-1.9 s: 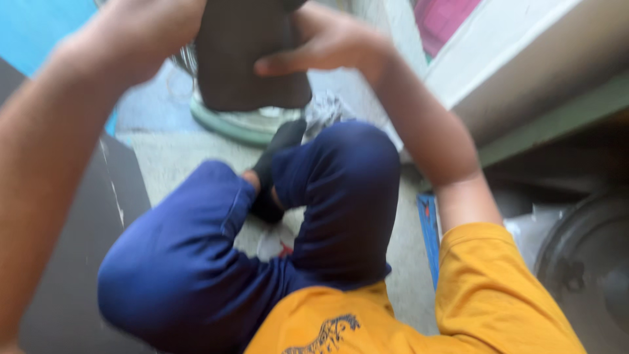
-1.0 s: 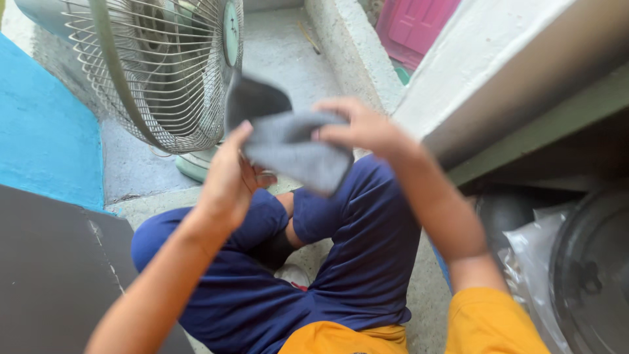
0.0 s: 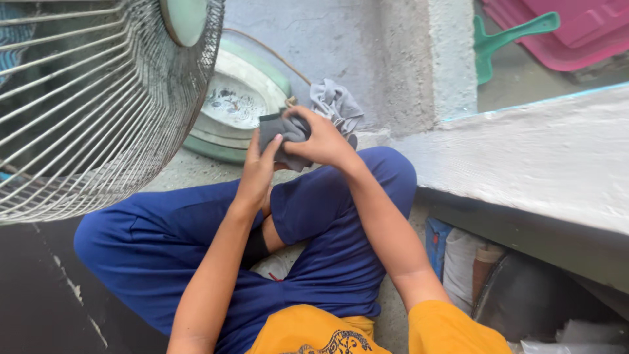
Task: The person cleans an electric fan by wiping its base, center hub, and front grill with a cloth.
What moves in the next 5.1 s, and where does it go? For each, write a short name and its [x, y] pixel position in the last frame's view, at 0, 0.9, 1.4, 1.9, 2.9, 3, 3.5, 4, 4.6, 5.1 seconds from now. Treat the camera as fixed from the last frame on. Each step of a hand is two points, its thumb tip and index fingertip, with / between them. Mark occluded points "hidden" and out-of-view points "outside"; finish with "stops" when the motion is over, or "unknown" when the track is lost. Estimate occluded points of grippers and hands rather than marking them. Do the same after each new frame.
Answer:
dark gray cloth with black trim: [285, 138] [242, 251] [290, 138] [315, 104] [355, 138] stops
light gray rag: [336, 103] [336, 103] [336, 103] [336, 103] [323, 105] [326, 107] [299, 109] [250, 132] [222, 137] [260, 132]
left hand: [276, 140]/[276, 126] [278, 212]/[275, 206] [285, 197]/[269, 203] [302, 157]/[293, 144] [308, 118]/[311, 108] [306, 111]/[312, 99] [281, 136]/[275, 123] [217, 154]/[232, 141] [232, 154]/[225, 132] [215, 162]/[216, 151]
right hand: [285, 145]/[283, 117] [273, 273]/[274, 238] [313, 143]/[312, 111] [331, 117]/[341, 99] [380, 114]/[384, 94] [355, 122]/[348, 89] [333, 93]/[341, 91] [283, 140]/[281, 103] [242, 159]/[242, 112] [282, 111]/[277, 104]

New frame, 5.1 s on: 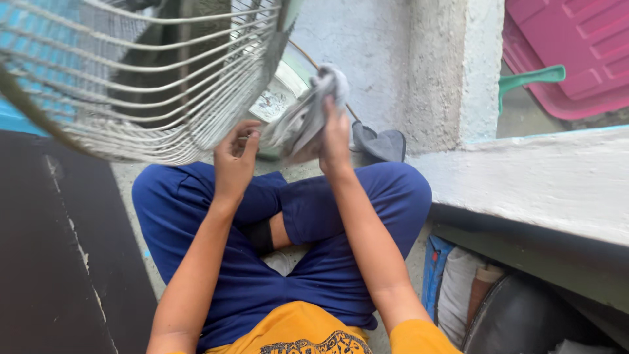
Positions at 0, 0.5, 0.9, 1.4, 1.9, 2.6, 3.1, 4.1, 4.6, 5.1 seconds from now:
light gray rag: [307, 116] [307, 138] [313, 141] [311, 137] [288, 121] [283, 122] [287, 129] [280, 130] [274, 100] [272, 85]
pale green electric fan: [187, 74] [191, 78] [197, 78] [190, 54] [169, 36] [167, 30] [165, 35] [151, 7] stops
left hand: [258, 136]/[260, 126] [209, 108]/[200, 100] [190, 89]/[181, 83] [175, 65]/[164, 60] [160, 47]/[149, 45] [152, 27]/[140, 26] [152, 21]/[140, 21] [259, 132]/[258, 119] [217, 137]/[212, 125] [274, 102]/[256, 70]
right hand: [328, 102]/[321, 95] [298, 113]/[324, 105] [298, 114]/[315, 122] [295, 113]/[305, 120] [273, 98]/[290, 104] [270, 100]/[281, 108] [270, 106]/[278, 110] [275, 118]/[274, 82] [309, 94]/[310, 68] [295, 70]/[283, 57]

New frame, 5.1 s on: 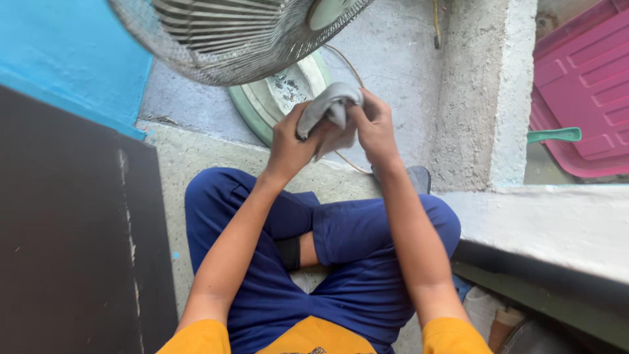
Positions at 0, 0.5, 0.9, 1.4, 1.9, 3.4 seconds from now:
light gray rag: [330, 114] [320, 111] [324, 113] [290, 113] [301, 112] [317, 24]
pale green electric fan: [260, 44] [260, 44] [260, 44] [260, 44] [260, 44] outside
left hand: [327, 128]/[317, 102] [307, 102]/[313, 84] [303, 115]/[300, 108] [268, 114]/[294, 113] [284, 131]/[279, 123] [260, 58]/outside
right hand: [348, 105]/[339, 94] [327, 107]/[325, 102] [335, 101]/[336, 97] [307, 123]/[308, 98] [313, 107]/[318, 90] [277, 27]/outside

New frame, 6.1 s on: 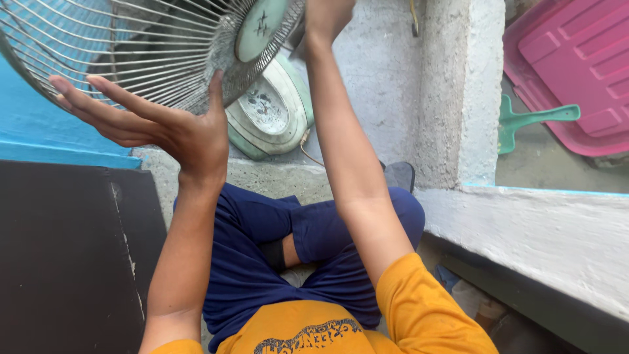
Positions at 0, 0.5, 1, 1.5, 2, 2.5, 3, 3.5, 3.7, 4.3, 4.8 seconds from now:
light gray rag: [297, 39] [298, 48] [299, 18] [297, 52] [264, 64] [291, 73] [268, 79] [276, 86] [301, 59] [284, 6] [300, 38]
pale green electric fan: [197, 57] [209, 62] [202, 57] [194, 63] [197, 81] [198, 89] [203, 61] [212, 41] [214, 42] [200, 53] [200, 52]
left hand: [215, 91]/[101, 96] [222, 96]/[111, 102] [218, 95]/[108, 104] [220, 95]/[109, 101] [207, 104]/[133, 84] [205, 111]/[113, 106] [210, 111]/[105, 101] [249, 113]/[213, 93] [249, 113]/[197, 99] [252, 111]/[198, 99] [245, 115]/[221, 93]
right hand: outside outside/[314, 3] [268, 9]/[289, 7] [321, 14]/[324, 11] [238, 76]/[247, 51] [301, 65]/[293, 61] [280, 72]/[296, 60] [288, 71]/[295, 62] [310, 49]/[316, 40] [231, 16]/outside outside

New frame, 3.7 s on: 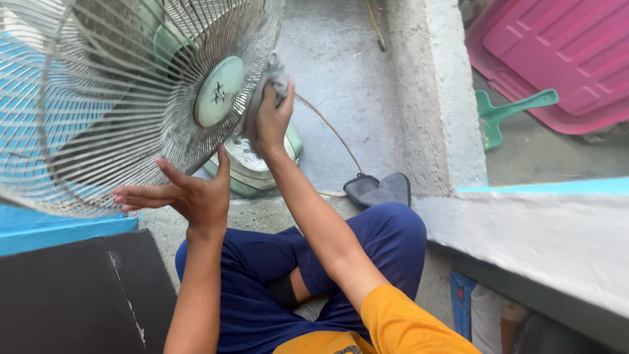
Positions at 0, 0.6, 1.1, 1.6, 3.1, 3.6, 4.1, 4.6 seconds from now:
light gray rag: [263, 96] [221, 67] [260, 75] [271, 74] [287, 156] [288, 158] [240, 172] [276, 167]
pale green electric fan: [167, 103] [155, 117] [155, 116] [154, 105] [177, 150] stops
left hand: [219, 160]/[158, 165] [222, 157]/[160, 163] [215, 163]/[182, 153] [185, 159]/[82, 196] [267, 171]/[261, 164] [260, 168]/[269, 170] [224, 174]/[227, 170] [243, 179]/[251, 181]
right hand: [270, 85]/[275, 75] [172, 84]/[193, 51] [268, 35]/[279, 33] [285, 47]/[283, 43] [301, 144]/[311, 129] [305, 146]/[308, 131] [253, 187]/[251, 169] [284, 155]/[296, 142]

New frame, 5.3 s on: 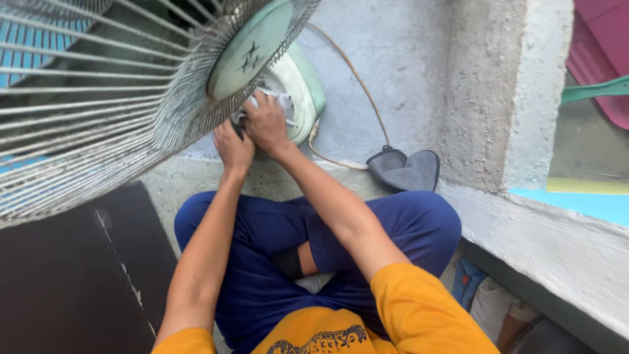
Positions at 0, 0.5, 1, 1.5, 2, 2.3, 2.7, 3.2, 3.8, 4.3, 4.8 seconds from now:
light gray rag: [270, 105] [281, 105] [268, 103] [267, 82] [279, 71] [302, 50] [268, 95] [267, 86] [299, 45] [262, 87] [276, 84]
pale green electric fan: [182, 84] [181, 99] [181, 95] [176, 94] [185, 89] [176, 94] [174, 75] [183, 80] [178, 86] [186, 91] [171, 78]
left hand: [243, 130]/[230, 117] [258, 131]/[234, 120] [259, 129]/[227, 114] [256, 133]/[218, 107] [267, 138]/[227, 115] [273, 117]/[252, 99] [249, 136]/[225, 117] [252, 132]/[231, 116] [248, 128]/[230, 115] [264, 139]/[238, 120] [276, 98]/[263, 87]
right hand: [247, 116]/[244, 102] [265, 111]/[260, 101] [275, 101]/[273, 83] [263, 92]/[273, 70] [268, 81]/[266, 78] [296, 65]/[306, 51] [249, 106]/[243, 91] [258, 93]/[252, 85] [283, 50]/[297, 47] [261, 81]/[260, 80] [276, 96]/[281, 83]

